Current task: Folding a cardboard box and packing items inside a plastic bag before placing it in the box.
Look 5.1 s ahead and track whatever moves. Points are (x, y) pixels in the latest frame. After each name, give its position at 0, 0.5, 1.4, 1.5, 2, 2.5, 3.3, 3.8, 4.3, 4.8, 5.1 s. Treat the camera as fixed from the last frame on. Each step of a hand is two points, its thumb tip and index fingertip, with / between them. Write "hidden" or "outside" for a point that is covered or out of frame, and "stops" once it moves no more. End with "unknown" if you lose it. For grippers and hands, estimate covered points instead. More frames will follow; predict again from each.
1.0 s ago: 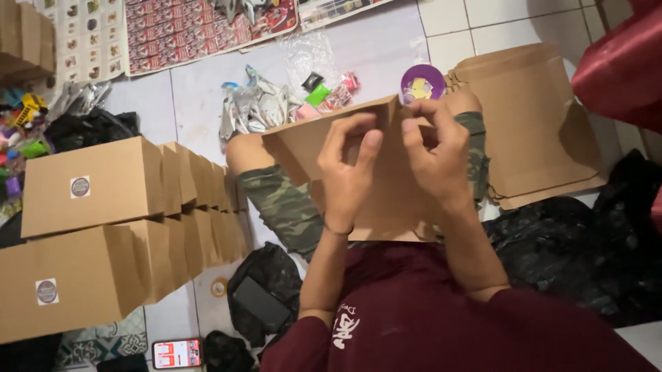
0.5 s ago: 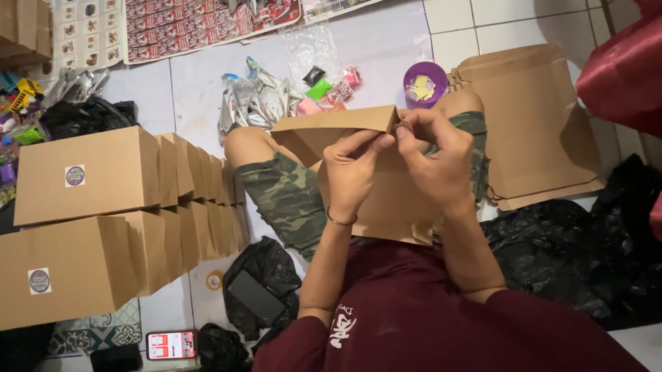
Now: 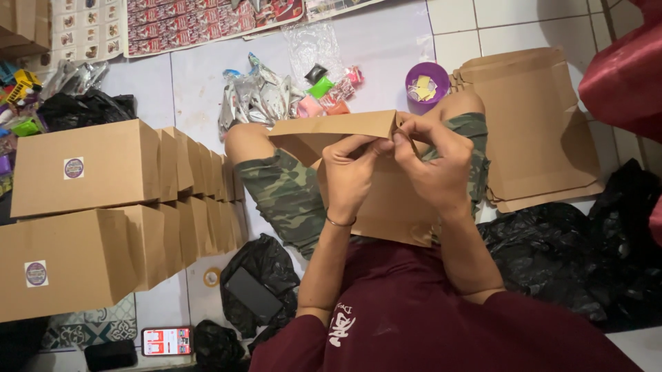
brown cardboard box blank: (378, 178) (376, 181) (343, 173) (330, 174) (335, 170) (378, 165) (397, 147) (385, 161) (374, 172) stops
left hand: (393, 142)/(391, 143) (387, 141)/(382, 139) (374, 151)/(364, 143) (372, 151)/(362, 146) (380, 154)/(370, 144) (383, 145)/(349, 133) (302, 143)/(287, 129) (358, 135)/(362, 124) (364, 144)/(365, 135) (365, 152)/(369, 145) (366, 152)/(371, 147)
right hand: (398, 133)/(401, 133) (400, 143)/(400, 133) (388, 157)/(387, 146) (387, 156)/(388, 145) (388, 149)/(381, 145) (405, 139)/(407, 113) (429, 132)/(460, 88) (396, 143)/(409, 133) (383, 146)/(381, 147) (381, 151)/(379, 156) (379, 152)/(379, 158)

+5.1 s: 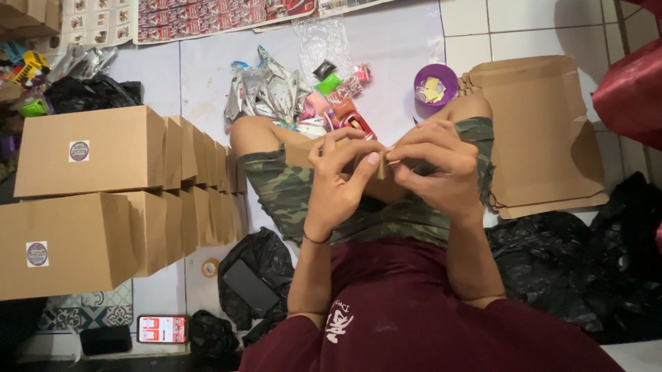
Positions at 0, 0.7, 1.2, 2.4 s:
brown cardboard box blank: (383, 176) (373, 145) (401, 144) (353, 151)
left hand: (378, 153)/(383, 148) (385, 162)/(393, 151) (412, 150)/(420, 120) (300, 91)/(305, 74)
right hand: (391, 154)/(391, 160) (394, 154)/(383, 151) (409, 149)/(400, 152) (388, 211)/(376, 175)

